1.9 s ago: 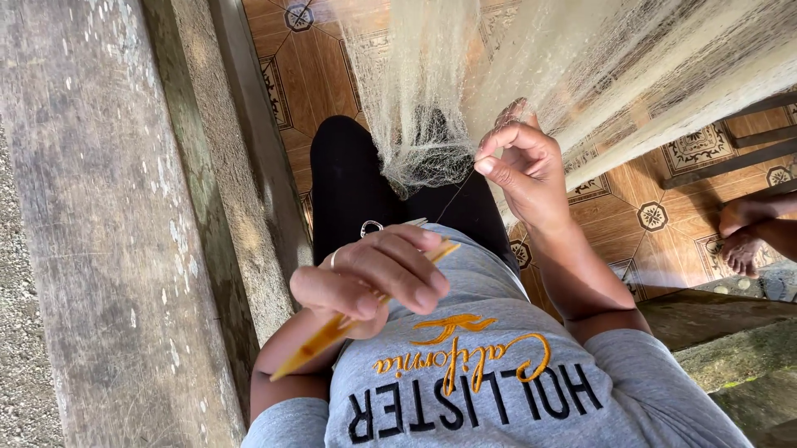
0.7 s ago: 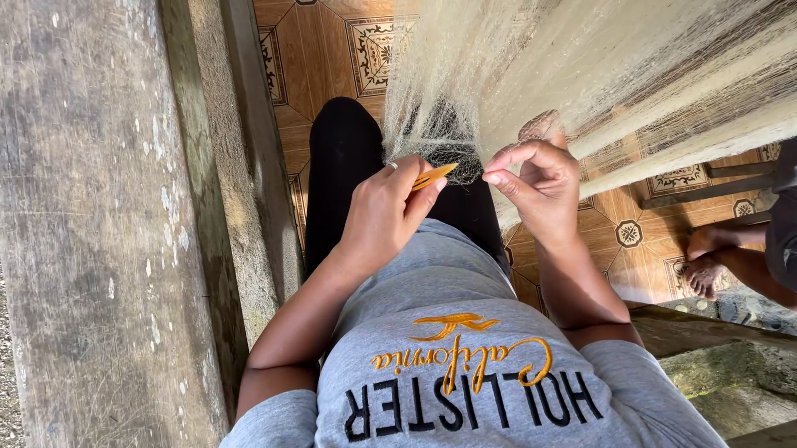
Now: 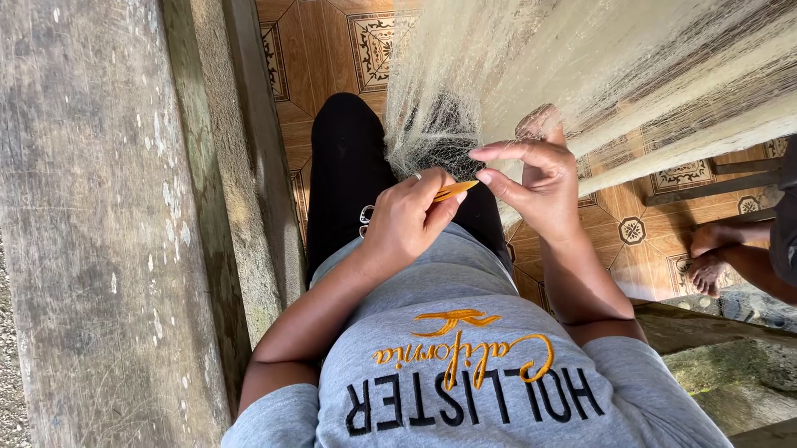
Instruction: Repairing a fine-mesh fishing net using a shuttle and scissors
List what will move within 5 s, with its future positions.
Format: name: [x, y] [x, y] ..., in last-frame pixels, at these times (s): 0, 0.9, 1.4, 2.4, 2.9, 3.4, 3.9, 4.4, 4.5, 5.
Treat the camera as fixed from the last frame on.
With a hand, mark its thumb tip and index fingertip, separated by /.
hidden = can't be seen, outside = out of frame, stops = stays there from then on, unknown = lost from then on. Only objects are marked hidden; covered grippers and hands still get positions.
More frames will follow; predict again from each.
orange netting shuttle: [441, 194] [445, 194] [456, 216] [464, 199] [464, 195] [464, 197] [468, 202] [453, 190] [422, 183] [420, 186]
pale fine-mesh fishing net: [511, 68] [511, 66] [522, 56] [516, 58] [510, 58] [511, 61] [514, 63] [515, 64] [511, 74] [493, 108]
left hand: [460, 197]/[451, 192] [464, 197]/[454, 193] [484, 205]/[471, 210] [474, 197]/[466, 188] [478, 196]/[465, 188] [478, 197]/[466, 191] [483, 201]/[468, 195] [471, 191]/[468, 195] [445, 177]/[461, 174] [414, 180]/[421, 178]
right hand: [471, 175]/[478, 156] [476, 182]/[484, 174] [495, 152]/[497, 149] [492, 187]/[483, 175] [485, 180]/[486, 170] [508, 170]/[508, 166] [501, 171]/[502, 167] [494, 171]/[490, 167] [498, 165]/[494, 161] [487, 157]/[492, 159]

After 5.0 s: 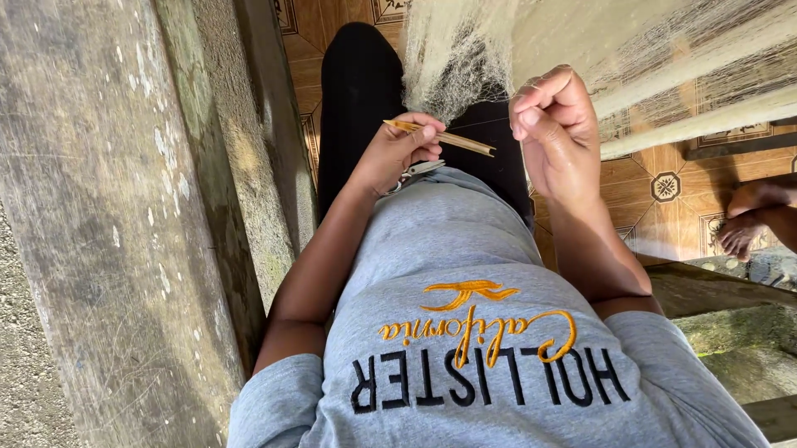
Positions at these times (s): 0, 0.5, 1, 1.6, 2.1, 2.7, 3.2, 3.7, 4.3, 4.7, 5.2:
orange netting shuttle: [440, 137] [434, 141] [512, 153] [557, 149] [558, 171] [554, 183] stops
small scissors with purple-white handles: [408, 173] [408, 173] [408, 173] [407, 176] [604, 216] [753, 199] [784, 200] outside outside outside [788, 206]
pale fine-mesh fishing net: [536, 44] [543, 40] [526, 53] [592, 8] [592, 17] stops
left hand: [433, 130]/[441, 129] [421, 130]/[429, 126] [420, 153]/[414, 147] [376, 186]/[383, 174] [477, 216]/[488, 177] [487, 188]/[507, 148] [483, 180]/[509, 143] [486, 175]/[510, 140] [486, 175]/[509, 143] [481, 176]/[508, 145] [477, 175]/[504, 147]
right hand: [523, 107]/[528, 109] [544, 117]/[545, 116] [534, 122]/[540, 119] [570, 111]/[574, 110] [572, 135]/[571, 130] [564, 141]/[557, 128] [558, 143]/[553, 121] [554, 144]/[550, 125] stops

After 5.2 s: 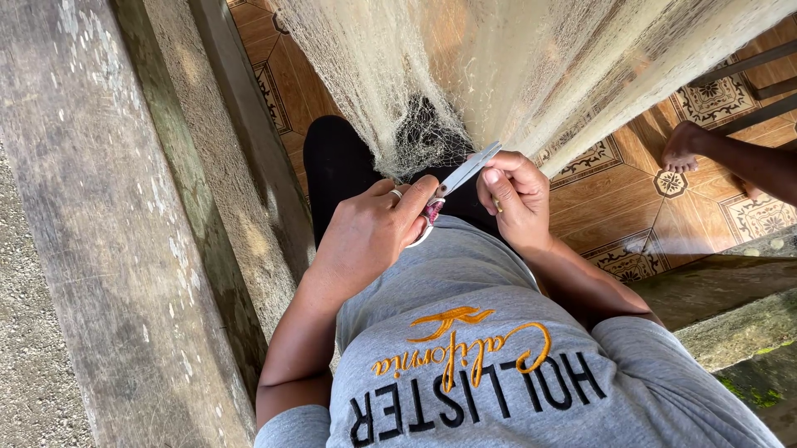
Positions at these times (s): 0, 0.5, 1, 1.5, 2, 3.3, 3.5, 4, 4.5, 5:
orange netting shuttle: [498, 207] [498, 208] [497, 210] [497, 211] [499, 211] [518, 182] [515, 179] [506, 188] [482, 177] [465, 170]
small scissors with purple-white handles: [442, 190] [444, 195] [451, 193] [456, 192] [456, 194] [459, 200] [453, 199] [392, 228] [378, 244] [382, 241]
pale fine-mesh fishing net: [479, 72] [481, 73] [485, 73] [487, 74] [488, 72] [489, 74] [479, 75] [433, 101] stops
left hand: [425, 213]/[437, 185] [434, 223]/[441, 188] [431, 218]/[441, 185] [432, 216]/[444, 187] [432, 218]/[448, 187] [437, 220]/[451, 193] [433, 221]/[447, 195] [384, 251]/[380, 229] [377, 256]/[372, 249] [389, 254]/[384, 241]
right hand: [492, 172]/[482, 161] [490, 175]/[475, 165] [491, 176]/[477, 170] [492, 179]/[480, 174] [491, 175]/[478, 172] [481, 182]/[469, 191] [479, 186]/[468, 196] [496, 149]/[480, 144] [427, 168]/[412, 168] [409, 197]/[413, 197]

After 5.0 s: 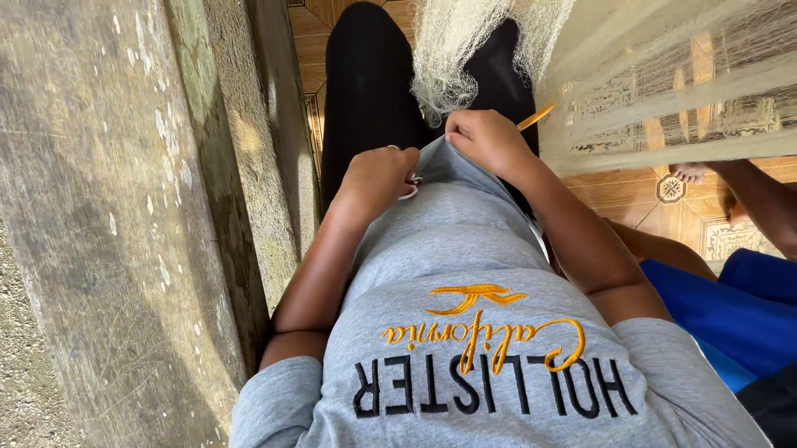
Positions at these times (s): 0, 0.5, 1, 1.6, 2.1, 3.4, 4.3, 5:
orange netting shuttle: [523, 124] [503, 154] [493, 175] [440, 157] [449, 88] [323, 33] [314, 51] [315, 56]
pale fine-mesh fishing net: [567, 60] [567, 60] [567, 60] [567, 60] [600, 15] [529, 19] [528, 25] [550, 22]
left hand: [404, 193]/[405, 179] [418, 184]/[416, 169] [496, 206]/[509, 197] [480, 135]/[489, 116] [489, 86]/[490, 28] outside/[343, 7] [348, 20]/[346, 21] [343, 18]/[342, 24]
right hand: [449, 138]/[452, 138] [498, 104]/[473, 85] [518, 89]/[491, 67] [508, 98]/[500, 80] [478, 91]/[491, 30] [605, 16]/[612, 19] [635, 25]/[660, 14] [652, 36]/[642, 40]

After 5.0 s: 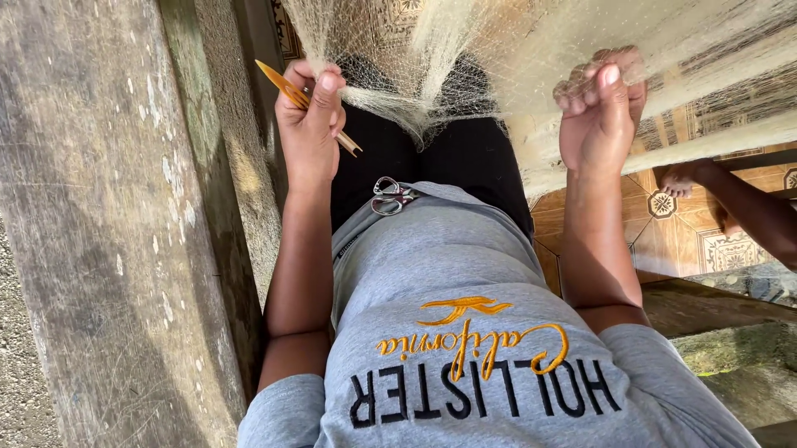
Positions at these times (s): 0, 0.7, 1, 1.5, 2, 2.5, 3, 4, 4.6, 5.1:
orange netting shuttle: [308, 107] [498, 193] [442, 114] [373, 95] [351, 103] [368, 111] [373, 92] [437, 92] [501, 207] [455, 96]
pale fine-mesh fishing net: [511, 68] [553, 55] [545, 55] [540, 66] [535, 52] [581, 21] [581, 27] [552, 55] [543, 69] [551, 74]
left hand: [331, 74]/[331, 79] [503, 160]/[539, 135] [488, 106]/[464, 68] [397, 65]/[396, 75] [373, 72]/[367, 79] [391, 83]/[382, 85] [404, 70]/[396, 65] [448, 87]/[448, 77] [520, 188]/[519, 182] [477, 95]/[475, 92]
right hand: [608, 73]/[601, 76] [543, 145]/[569, 110] [596, 116]/[603, 118] [631, 77]/[646, 74] [605, 120]/[621, 113] [616, 116]/[626, 113] [596, 110]/[602, 105] [491, 91]/[516, 65] [529, 136]/[538, 134] [582, 126]/[602, 100]

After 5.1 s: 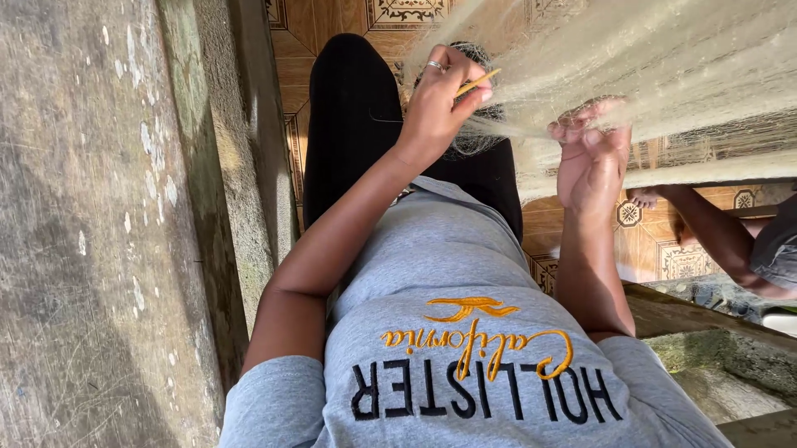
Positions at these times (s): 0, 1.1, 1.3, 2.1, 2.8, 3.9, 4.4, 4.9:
orange netting shuttle: [463, 90] [369, 130] [375, 144] [504, 190] [424, 78] [480, 144] [481, 84] [477, 94]
pale fine-mesh fishing net: [560, 77] [542, 88] [547, 86] [547, 84] [558, 84] [564, 84] stops
left hand: [486, 91]/[485, 87] [400, 121]/[398, 121] [416, 142]/[409, 130] [511, 187]/[546, 170] [459, 79]/[453, 84] [500, 143]/[518, 126] [503, 91]/[504, 59] [502, 99]/[498, 77]
right hand: [586, 133]/[608, 109] [625, 135]/[630, 154] [632, 136]/[637, 122] [631, 143]/[617, 158] [606, 147]/[638, 126] [652, 165]/[635, 90] [615, 175]/[609, 150] [597, 156]/[592, 129]

